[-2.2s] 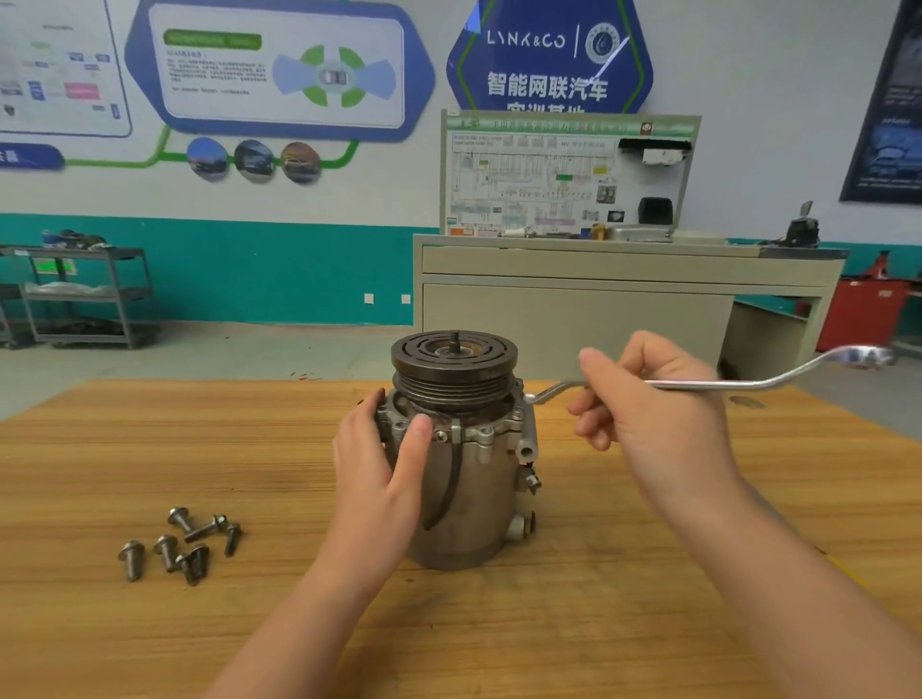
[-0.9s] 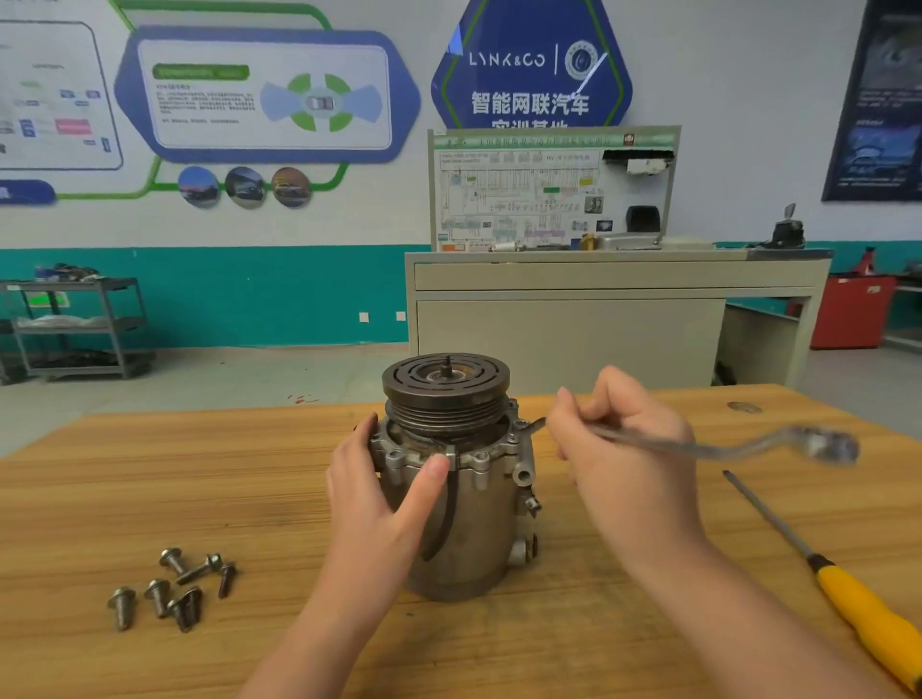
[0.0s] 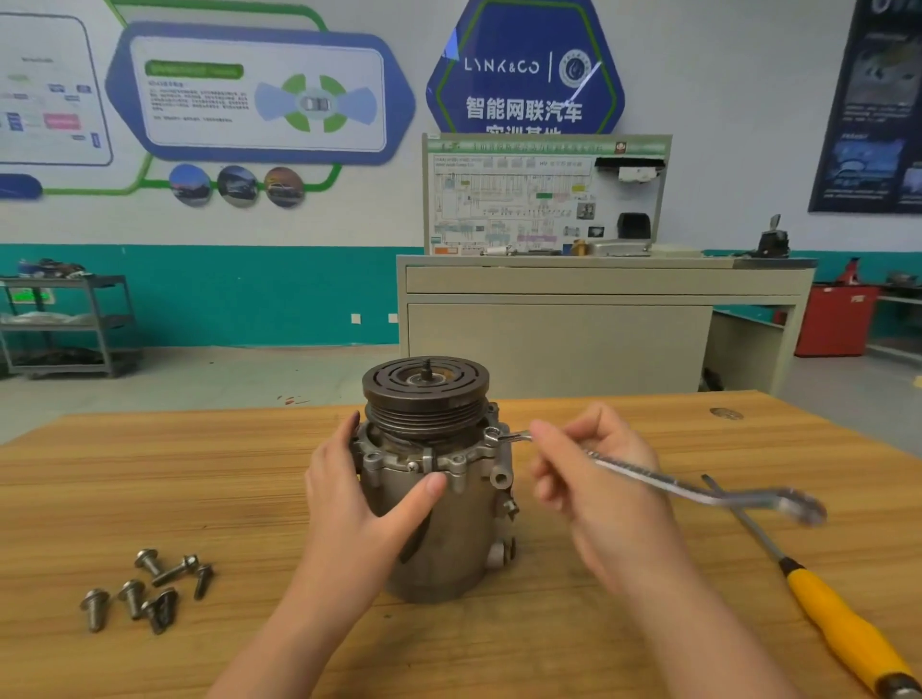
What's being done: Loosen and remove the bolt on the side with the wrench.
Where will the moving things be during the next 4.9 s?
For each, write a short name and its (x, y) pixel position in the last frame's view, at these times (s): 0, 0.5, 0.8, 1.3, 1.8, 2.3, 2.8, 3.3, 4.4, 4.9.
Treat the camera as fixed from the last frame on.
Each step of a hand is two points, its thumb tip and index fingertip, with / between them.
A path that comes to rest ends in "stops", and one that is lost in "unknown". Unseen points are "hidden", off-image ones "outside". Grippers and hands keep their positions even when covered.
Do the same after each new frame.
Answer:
silver offset ring wrench: (641, 474) (572, 389) (639, 370) (645, 407) (557, 464) (579, 400) (663, 359) (629, 424) (554, 392) (615, 399)
left hand: (441, 484)/(361, 401) (477, 499)/(347, 398) (482, 494)/(333, 415) (455, 484)/(346, 404) (451, 482)/(347, 406) (452, 486)/(350, 406) (451, 486)/(350, 405) (453, 485)/(347, 405) (451, 487)/(358, 405) (452, 489)/(357, 403)
right hand: (524, 426)/(559, 442) (548, 365)/(543, 384) (576, 341)/(572, 367) (579, 359)/(554, 419) (503, 394)/(509, 446) (559, 366)/(547, 389) (615, 345)/(624, 347) (566, 398)/(569, 399) (555, 372)/(543, 381) (549, 393)/(534, 392)

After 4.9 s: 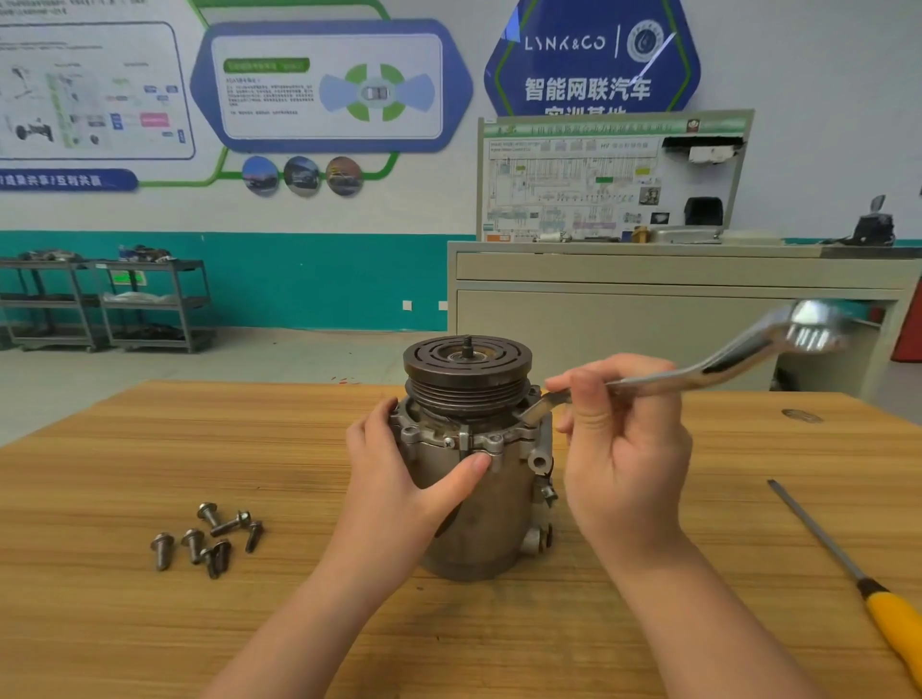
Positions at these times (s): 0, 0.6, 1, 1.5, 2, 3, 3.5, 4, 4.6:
silver offset ring wrench: (670, 380) (631, 407) (701, 406) (697, 362) (608, 407) (692, 379) (541, 445) (705, 379) (571, 447)
right hand: (594, 370)/(578, 370) (581, 387)/(560, 389) (680, 374)/(645, 384) (681, 332)/(654, 346) (550, 384)/(543, 394) (645, 350)/(628, 356) (513, 414)/(516, 414) (693, 346)/(663, 359) (530, 409)/(538, 413)

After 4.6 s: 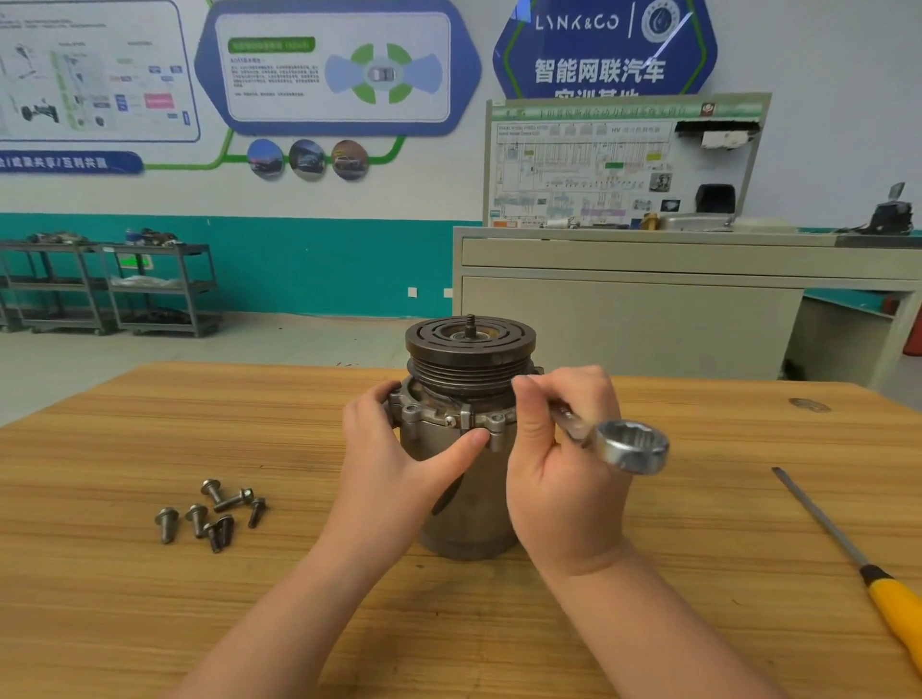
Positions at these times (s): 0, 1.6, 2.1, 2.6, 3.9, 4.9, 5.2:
silver offset ring wrench: (573, 424) (476, 408) (629, 368) (703, 343) (752, 344) (650, 369) (721, 334)
left hand: (486, 446)/(401, 367) (484, 407)/(396, 354) (525, 433)/(406, 353) stops
right hand: (532, 384)/(540, 390) (499, 368)/(503, 391) (634, 345)/(615, 352) (636, 327)/(634, 329) (691, 308)/(670, 332) (641, 344)/(624, 349) (683, 315)/(676, 324)

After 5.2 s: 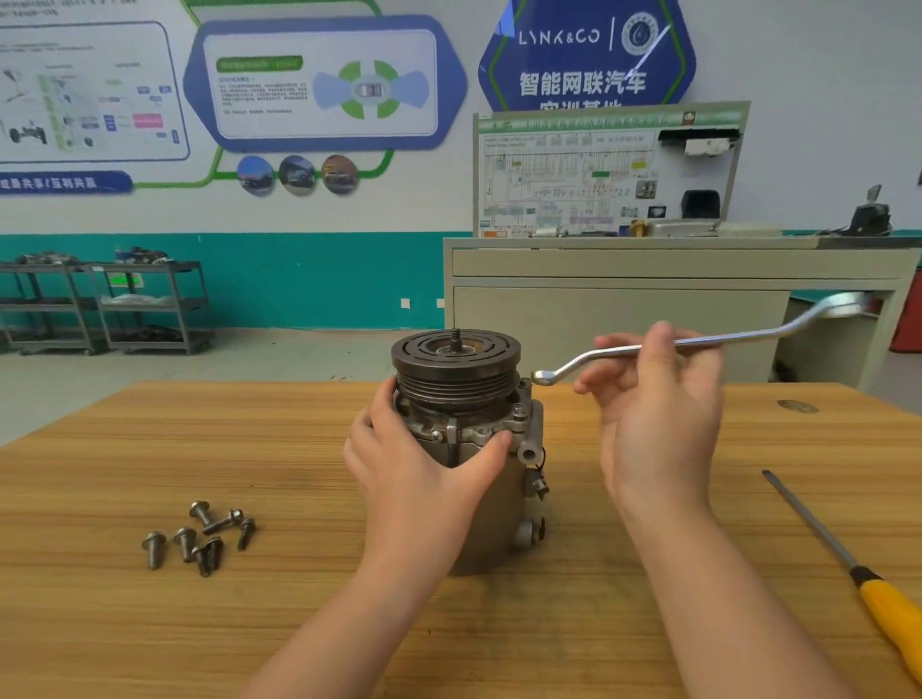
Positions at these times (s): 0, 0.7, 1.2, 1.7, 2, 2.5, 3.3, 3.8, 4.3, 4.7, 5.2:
silver offset ring wrench: (699, 342) (550, 403) (673, 394) (697, 336) (641, 355) (664, 427) (681, 354) (585, 425) (611, 369) (681, 346) (513, 439)
right hand: (661, 324)/(655, 333) (507, 380)/(508, 378) (635, 359)/(630, 366) (649, 315)/(640, 332) (557, 348)/(561, 364) (601, 376)/(570, 390) (598, 334)/(597, 346) (523, 385)/(520, 384) (604, 348)/(594, 356) (611, 330)/(607, 343) (483, 403)/(503, 395)

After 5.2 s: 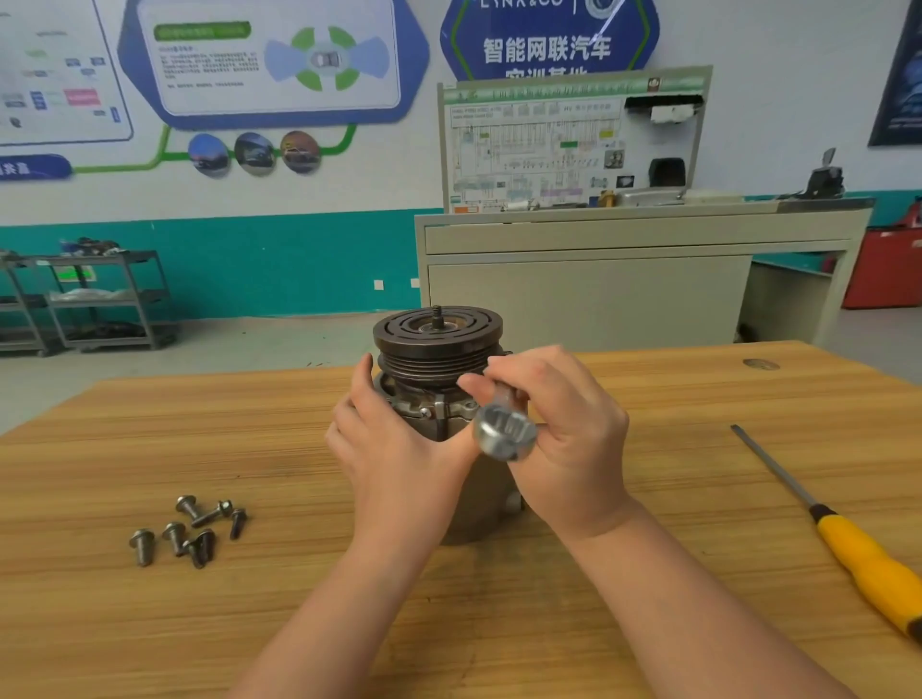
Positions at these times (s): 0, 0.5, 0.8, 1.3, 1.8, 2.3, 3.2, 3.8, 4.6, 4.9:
silver offset ring wrench: (501, 411) (616, 428) (481, 419) (618, 332) (617, 339) (645, 348) (548, 392) (638, 316) (590, 400) (527, 386)
left hand: (502, 422)/(372, 349) (500, 410)/(367, 349) (483, 407)/(368, 350) (497, 413)/(367, 348) (498, 413)/(368, 349) (497, 412)/(365, 349) (495, 414)/(367, 350) (496, 412)/(366, 349) (497, 412)/(368, 349) (503, 405)/(372, 353)
right hand: (471, 378)/(489, 369) (552, 353)/(522, 363) (465, 365)/(469, 376) (613, 308)/(593, 312) (541, 327)/(530, 338) (616, 319)/(595, 328) (495, 360)/(500, 365) (623, 288)/(599, 298) (529, 349)/(528, 357) (497, 347)/(486, 354)

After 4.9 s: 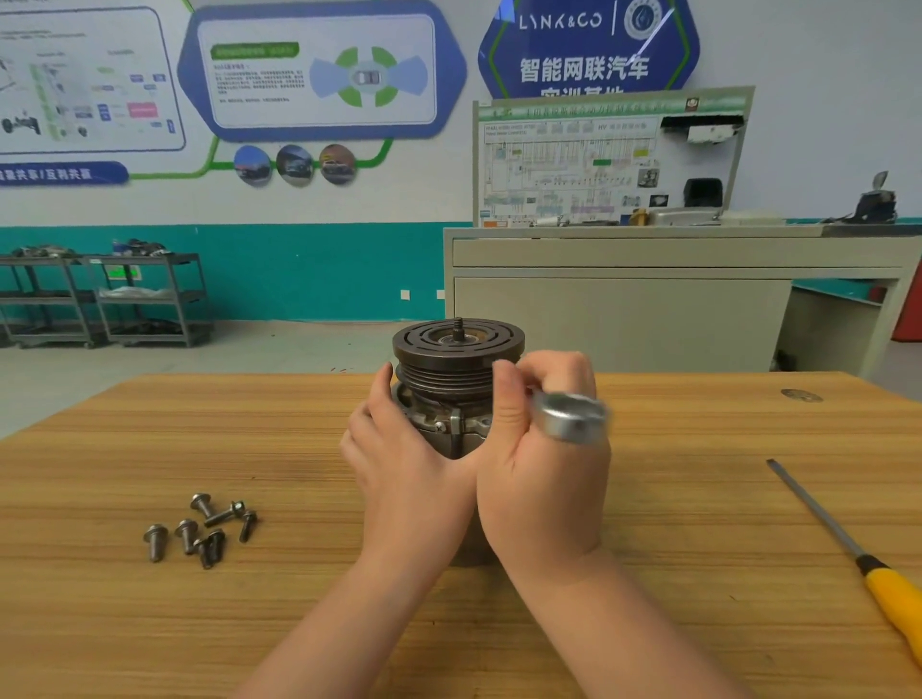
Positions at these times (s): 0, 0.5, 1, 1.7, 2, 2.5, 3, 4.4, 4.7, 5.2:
silver offset ring wrench: (547, 406) (618, 360) (672, 342) (691, 398) (700, 329) (624, 377) (623, 383) (509, 448) (637, 374) (658, 358)
left hand: (521, 424)/(390, 363) (517, 434)/(387, 358) (516, 434)/(385, 356) (514, 434)/(384, 358) (514, 432)/(387, 358) (514, 434)/(394, 343) (458, 448)/(393, 334) (468, 426)/(393, 333) (501, 440)/(404, 331) (490, 433)/(406, 332)
right hand: (517, 364)/(506, 371) (616, 336)/(593, 343) (594, 324)/(585, 348) (649, 356)/(636, 363) (675, 296)/(655, 311) (540, 363)/(543, 365) (592, 354)/(576, 356) (446, 389)/(458, 410) (598, 346)/(574, 356) (547, 337)/(526, 358)

